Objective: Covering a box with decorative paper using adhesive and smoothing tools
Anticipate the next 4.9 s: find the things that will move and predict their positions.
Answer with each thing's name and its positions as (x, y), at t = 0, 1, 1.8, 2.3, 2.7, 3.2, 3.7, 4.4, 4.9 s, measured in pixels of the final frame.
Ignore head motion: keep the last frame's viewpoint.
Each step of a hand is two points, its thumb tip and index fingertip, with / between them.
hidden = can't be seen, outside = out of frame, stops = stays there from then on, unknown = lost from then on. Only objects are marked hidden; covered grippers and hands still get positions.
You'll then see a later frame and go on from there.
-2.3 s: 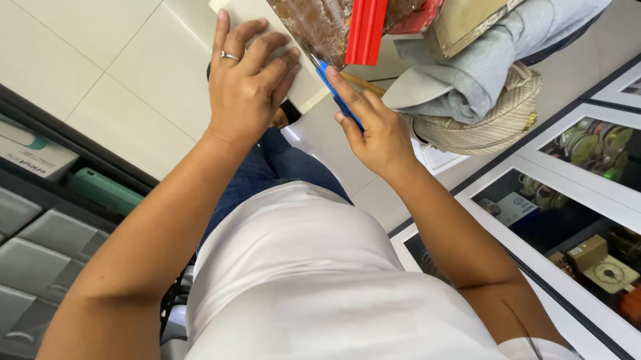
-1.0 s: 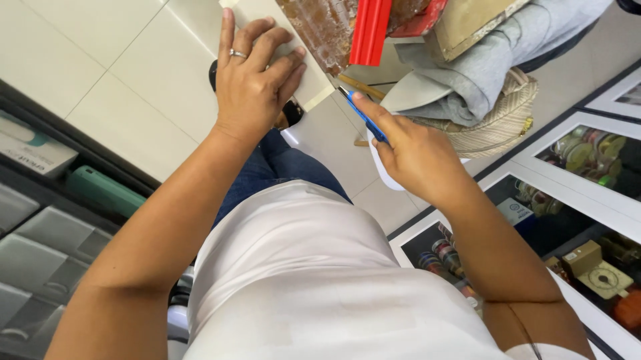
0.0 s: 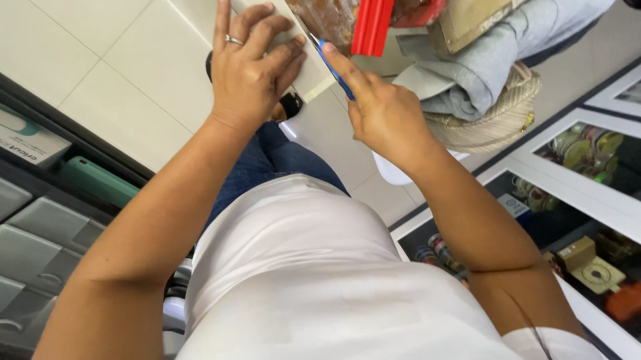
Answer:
blue utility knife: (332, 64) (363, 110) (332, 67) (351, 97) (372, 106) (355, 40) (328, 14) (374, 25) (352, 41)
cream cardboard box: (280, 42) (275, 35) (274, 39) (278, 35) (274, 31) (272, 38) stops
left hand: (305, 47)/(301, 41) (303, 46)/(299, 41) (302, 46)/(297, 42) (304, 45)/(299, 42) (285, 35)/outside (277, 45)/outside (275, 47)/outside (276, 45)/outside (285, 37)/outside
right hand: (355, 105)/(330, 52) (382, 147)/(361, 98) (348, 101)/(331, 51) (371, 138)/(352, 89) (373, 132)/(378, 117) (328, 72)/(343, 64) (297, 56)/(317, 10) (336, 64)/(363, 35) (331, 83)/(345, 51)

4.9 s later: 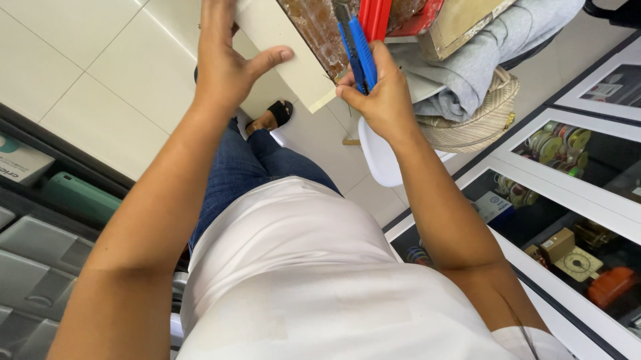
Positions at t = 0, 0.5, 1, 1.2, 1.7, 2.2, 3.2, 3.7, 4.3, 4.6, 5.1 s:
blue utility knife: (357, 50) (400, 47) (447, 51) (378, 88) (357, 118) (356, 113) (352, 109) (386, 125) (346, 78) (340, 76) (348, 64)
cream cardboard box: (284, 50) (283, 47) (282, 48) (285, 48) (288, 47) (290, 46) (292, 41) (286, 44) (272, 54) (272, 57) (277, 56)
left hand: (295, 48)/outside (322, 98)/(306, 57) (317, 100)/(308, 62) (318, 94)/(315, 75) (317, 91)/(316, 82) (319, 88)/(318, 79) (323, 91)/(320, 80) (319, 89)/(316, 77) (304, 107)/(304, 90) stops
right hand: (338, 89)/(350, 59) (362, 65)/(386, 50) (418, 54)/(441, 61) (372, 110)/(390, 70) (361, 141)/(363, 111) (361, 136)/(359, 107) (360, 132)/(355, 109) (383, 145)/(399, 115) (317, 101)/(336, 82) (316, 99)/(337, 82) (322, 87)/(338, 70)

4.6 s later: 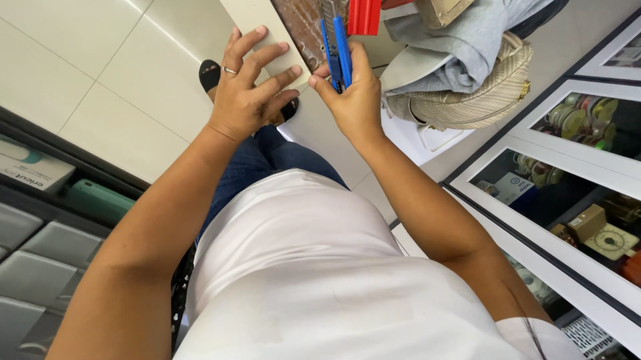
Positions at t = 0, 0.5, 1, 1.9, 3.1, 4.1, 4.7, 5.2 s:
blue utility knife: (335, 52) (343, 37) (428, 0) outside outside stops
cream cardboard box: (262, 36) (267, 35) outside outside outside outside outside (273, 1)
left hand: (300, 89)/(298, 70) (300, 87)/(296, 70) (327, 78)/(325, 51) (255, 45)/(266, 40) outside outside outside (235, 17)/outside
right hand: (311, 78)/(331, 56) (316, 62)/(331, 43) (388, 24)/(414, 9) outside outside outside outside outside

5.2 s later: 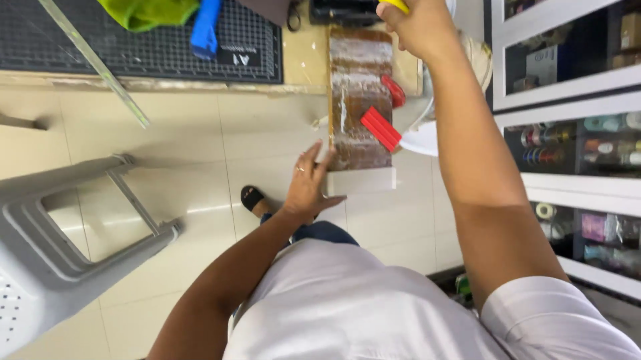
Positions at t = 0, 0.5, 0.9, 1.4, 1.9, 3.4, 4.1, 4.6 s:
yellow-handled glue roller: (393, 4) (418, 197) (396, 201) (441, 173) (451, 174) (369, 204) (399, 198) (371, 199)
left hand: (345, 199)/(333, 149) (350, 204)/(327, 170) (349, 200)/(331, 165) (342, 207)/(339, 185) (360, 194)/(374, 161) (356, 197)/(322, 166) stops
right hand: (384, 9)/(389, 13) (448, 202)/(439, 198) (423, 203)/(412, 199) (459, 193)/(461, 174) (466, 199)/(469, 179) (393, 207)/(381, 197) (424, 203)/(413, 192) (395, 201)/(383, 192)

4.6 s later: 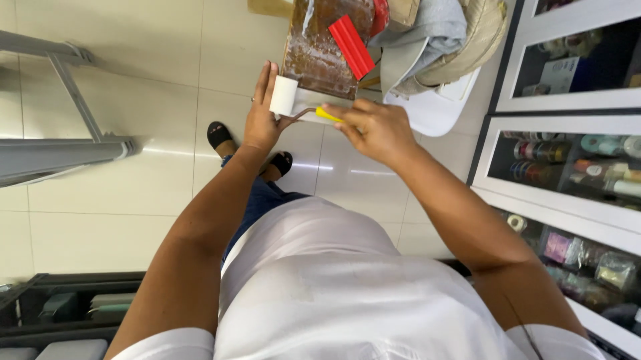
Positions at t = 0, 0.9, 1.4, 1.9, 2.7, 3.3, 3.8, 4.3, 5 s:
cream cardboard box: (312, 103) (319, 109) (320, 109) (320, 107) (318, 109) (317, 107) (321, 106) (318, 105) (277, 80)
yellow-handled glue roller: (311, 110) (336, 121) (343, 133) (385, 142) (363, 137) (348, 124) (363, 134) (408, 24) outside
left hand: (306, 114)/(272, 66) (292, 113)/(272, 62) (289, 115)/(272, 60) (290, 115)/(271, 59) (305, 119)/(273, 65) (302, 114)/(270, 65) (302, 115)/(272, 63) (298, 121)/(269, 68) outside
right hand: (340, 122)/(326, 105) (364, 134)/(355, 119) (369, 143)/(360, 133) (407, 155)/(401, 144) (387, 150)/(381, 137) (373, 138)/(369, 120) (386, 148)/(383, 134) (414, 57)/(423, 31) outside

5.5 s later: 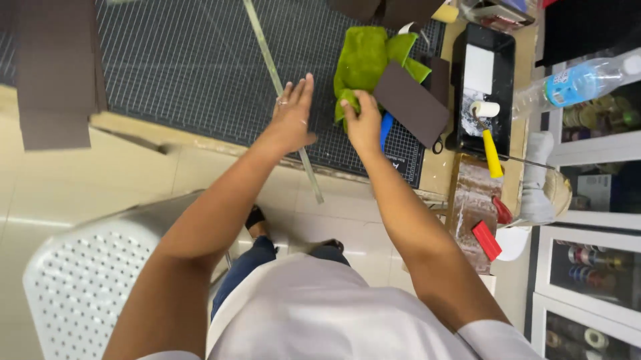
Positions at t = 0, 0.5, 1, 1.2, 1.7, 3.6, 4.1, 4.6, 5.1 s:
green cloth: (366, 65) (361, 60) (352, 63) (348, 66) (352, 68) (364, 70) (367, 67) (361, 84) (361, 84)
dark brown paper strips: (60, 45) (60, 45) (60, 45) (60, 45) (93, 54) (110, 33) (87, 81) (26, 210) (295, 348)
left hand: (313, 139)/(308, 75) (338, 99)/(343, 51) (116, 70)/(49, 42) (111, 97)/(30, 64) (153, 101)/(111, 76) (109, 63)/(81, 34) unknown
right hand: (344, 100)/(350, 93) (348, 102)/(345, 94) (328, 122)/(335, 93) (325, 118)/(336, 87) (323, 116)/(335, 88) (324, 118)/(337, 94) (327, 116)/(342, 91) (158, 223)/(154, 174) (328, 331)/(325, 331)

